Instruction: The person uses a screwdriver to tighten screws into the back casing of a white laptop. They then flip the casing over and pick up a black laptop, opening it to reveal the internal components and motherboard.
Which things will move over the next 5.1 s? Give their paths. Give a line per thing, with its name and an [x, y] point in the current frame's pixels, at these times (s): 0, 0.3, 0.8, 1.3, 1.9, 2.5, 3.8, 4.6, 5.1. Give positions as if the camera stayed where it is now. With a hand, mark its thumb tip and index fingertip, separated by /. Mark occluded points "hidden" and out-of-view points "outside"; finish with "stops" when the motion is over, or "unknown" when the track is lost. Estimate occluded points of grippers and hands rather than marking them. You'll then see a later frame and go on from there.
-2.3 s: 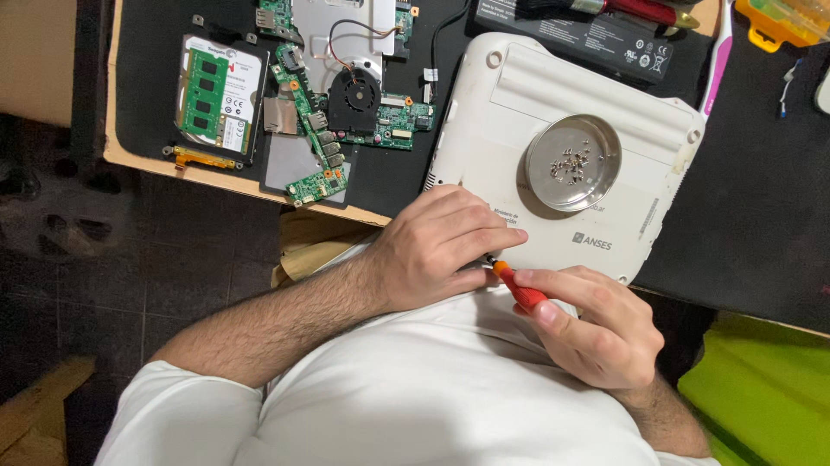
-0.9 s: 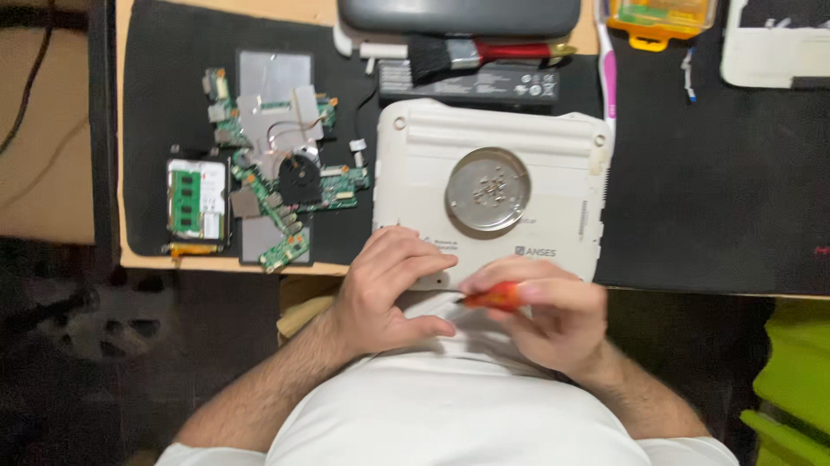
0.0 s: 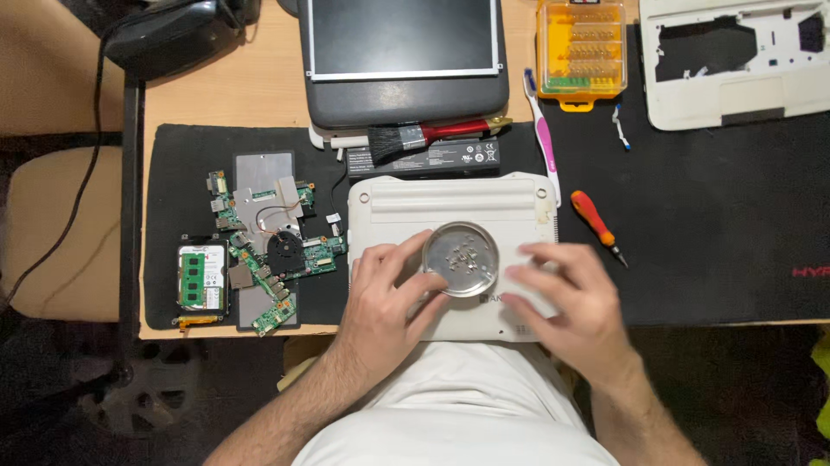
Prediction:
round metal tin of screws: [460, 259] [488, 278] [646, 200] stops
white laptop: [454, 256] [454, 256] [454, 256] [454, 258] [453, 304] [629, 292] outside [820, 240] [754, 242]
left hand: [447, 291]/[441, 285] [469, 311]/[469, 293] [411, 299]/[400, 283] [356, 337]/[340, 278] [365, 361]/[362, 305] [536, 320]/[522, 245] [816, 293]/[807, 205] [783, 332]/outside [653, 280]/[639, 272]
right hand: [507, 287]/[506, 273] [509, 307]/[502, 312] [645, 226]/[646, 228] [517, 314]/[541, 274] [497, 346]/[537, 293] [632, 378]/[633, 333] outside [795, 315]/outside [627, 292]/[626, 277]

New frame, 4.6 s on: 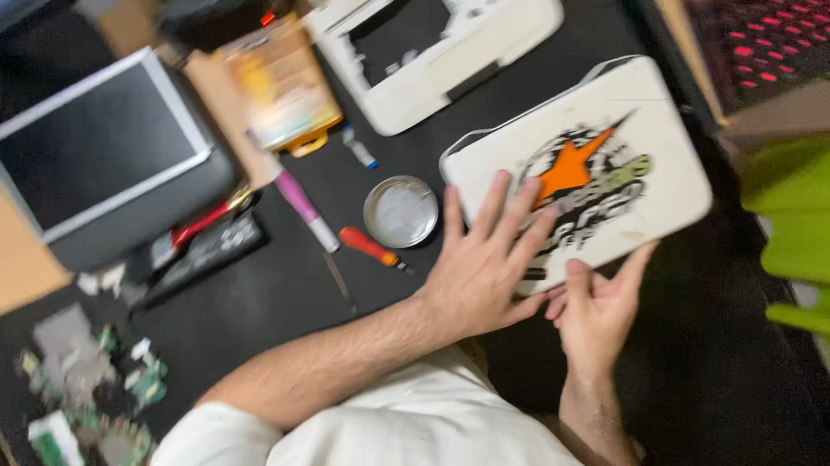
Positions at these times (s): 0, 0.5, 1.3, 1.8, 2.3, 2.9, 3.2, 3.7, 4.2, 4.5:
white laptop: [580, 175] [535, 195] stops
silver-framed LCD panel: [93, 145] [93, 145] [106, 148] [105, 166] outside outside outside stops
black laptop: [145, 220] [145, 220] [145, 220] [145, 220] [145, 220] [145, 220] [145, 220] [145, 220] [105, 173] [95, 177]
left hand: [550, 294]/[551, 211] [350, 343]/[356, 328] [59, 248]/[42, 229] [19, 274]/[17, 252] outside outside outside outside [35, 260]/[18, 235] [41, 270]/outside
right hand: [574, 261]/[655, 236] [396, 321]/[407, 297] [166, 196]/[170, 141] [186, 178]/[172, 151] [55, 327]/[37, 294] outside outside [95, 249]/[70, 197] [188, 194]/[172, 140] [183, 198]/[164, 141]

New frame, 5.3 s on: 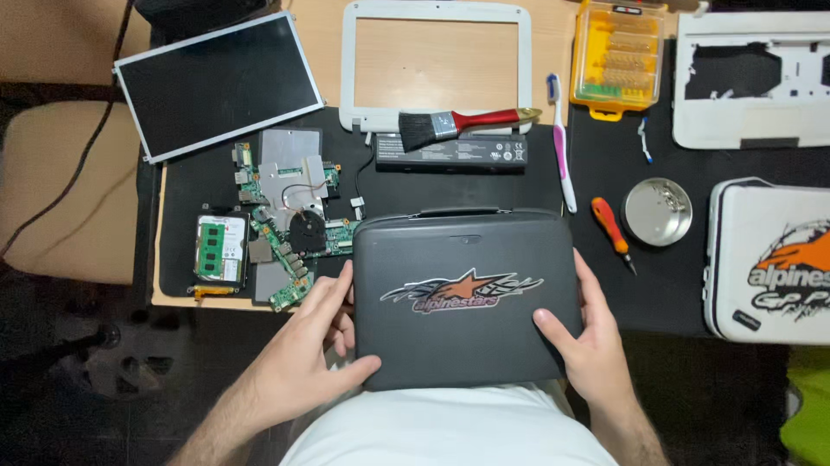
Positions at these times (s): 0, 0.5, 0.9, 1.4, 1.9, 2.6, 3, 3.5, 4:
black laptop: [463, 298] [465, 287] [465, 276] [471, 277] [467, 277] [470, 235] [475, 223] [463, 222] [466, 218]
left hand: [375, 361]/[351, 257] [377, 373]/[355, 274] [382, 355]/[387, 295] [371, 367]/[388, 293] [352, 211]/[387, 195] [376, 72]/[358, 67] [418, 340]/[399, 310] [378, 328]/[369, 322] [333, 252]/[283, 235]
right hand: [539, 311]/[570, 252] [533, 312]/[572, 248] [526, 367]/[584, 260] [534, 380]/[600, 266] [530, 358]/[595, 255] [527, 359]/[569, 264] [528, 348]/[569, 260] [505, 323]/[512, 292] [449, 348]/[447, 328]

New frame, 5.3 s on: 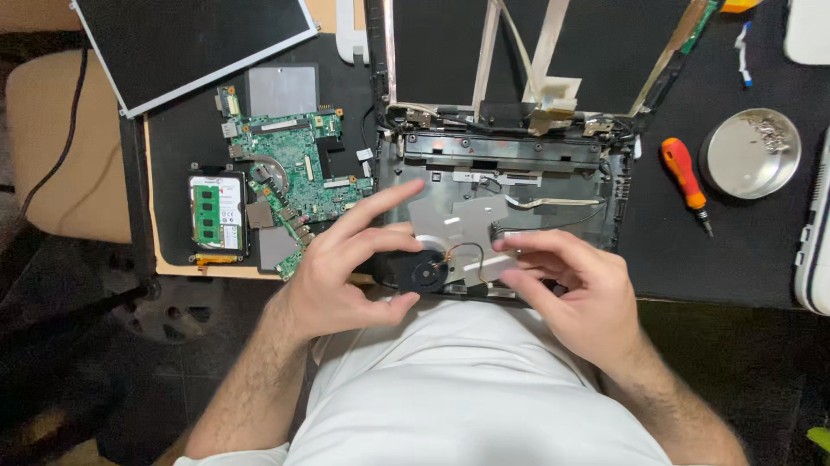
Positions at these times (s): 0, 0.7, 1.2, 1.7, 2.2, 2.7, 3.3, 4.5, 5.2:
red and orange screwdriver: [685, 179] [685, 179] [685, 179] [685, 179] [685, 179] [685, 179] [685, 179] [682, 172] [681, 215]
cooling fan with metal heatsink plate: [451, 241] [453, 226] [426, 216] [426, 215] [447, 211] [447, 218] [439, 219] [458, 210] [465, 214]
left hand: [416, 287]/[419, 246] [380, 260]/[344, 220] [384, 262]/[359, 215] [386, 262]/[360, 211] [440, 244]/[443, 182] [410, 233]/[430, 190] [393, 231]/[409, 179] [475, 260]/[470, 206] [477, 268]/[466, 203]
right hand: [506, 277]/[508, 243] [502, 253]/[505, 235] [469, 241]/[475, 226] [466, 241]/[469, 228] [464, 237]/[467, 231] [518, 211]/[524, 209] [501, 238]/[499, 225] [674, 206]/[693, 192] [692, 240]/[704, 212]

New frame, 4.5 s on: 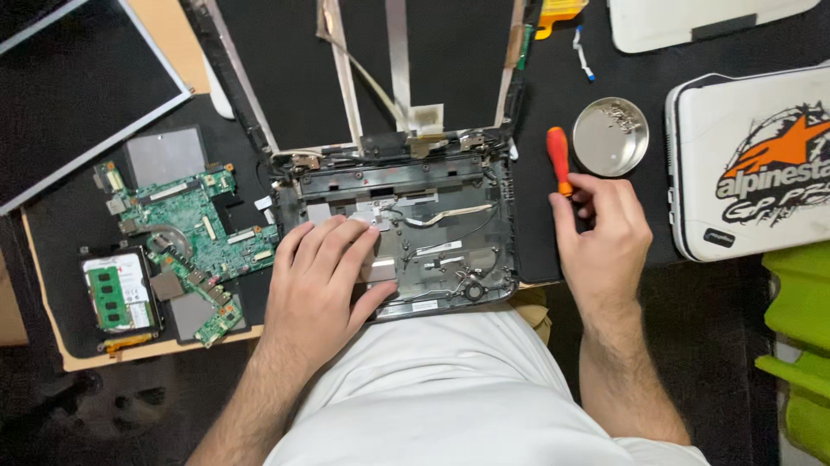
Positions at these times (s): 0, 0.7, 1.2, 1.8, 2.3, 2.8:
red and orange screwdriver: [560, 163] [573, 200] [567, 249] [592, 282] [570, 280] [687, 249]
round metal tin of screws: [610, 136] [610, 136] [575, 188] [577, 215] [570, 211] [564, 210]
right hand: [559, 195]/[570, 180] [583, 221]/[588, 194] [552, 229]/[557, 223] [572, 253]/[564, 243] [553, 249]/[556, 250] [655, 241]/[635, 243]

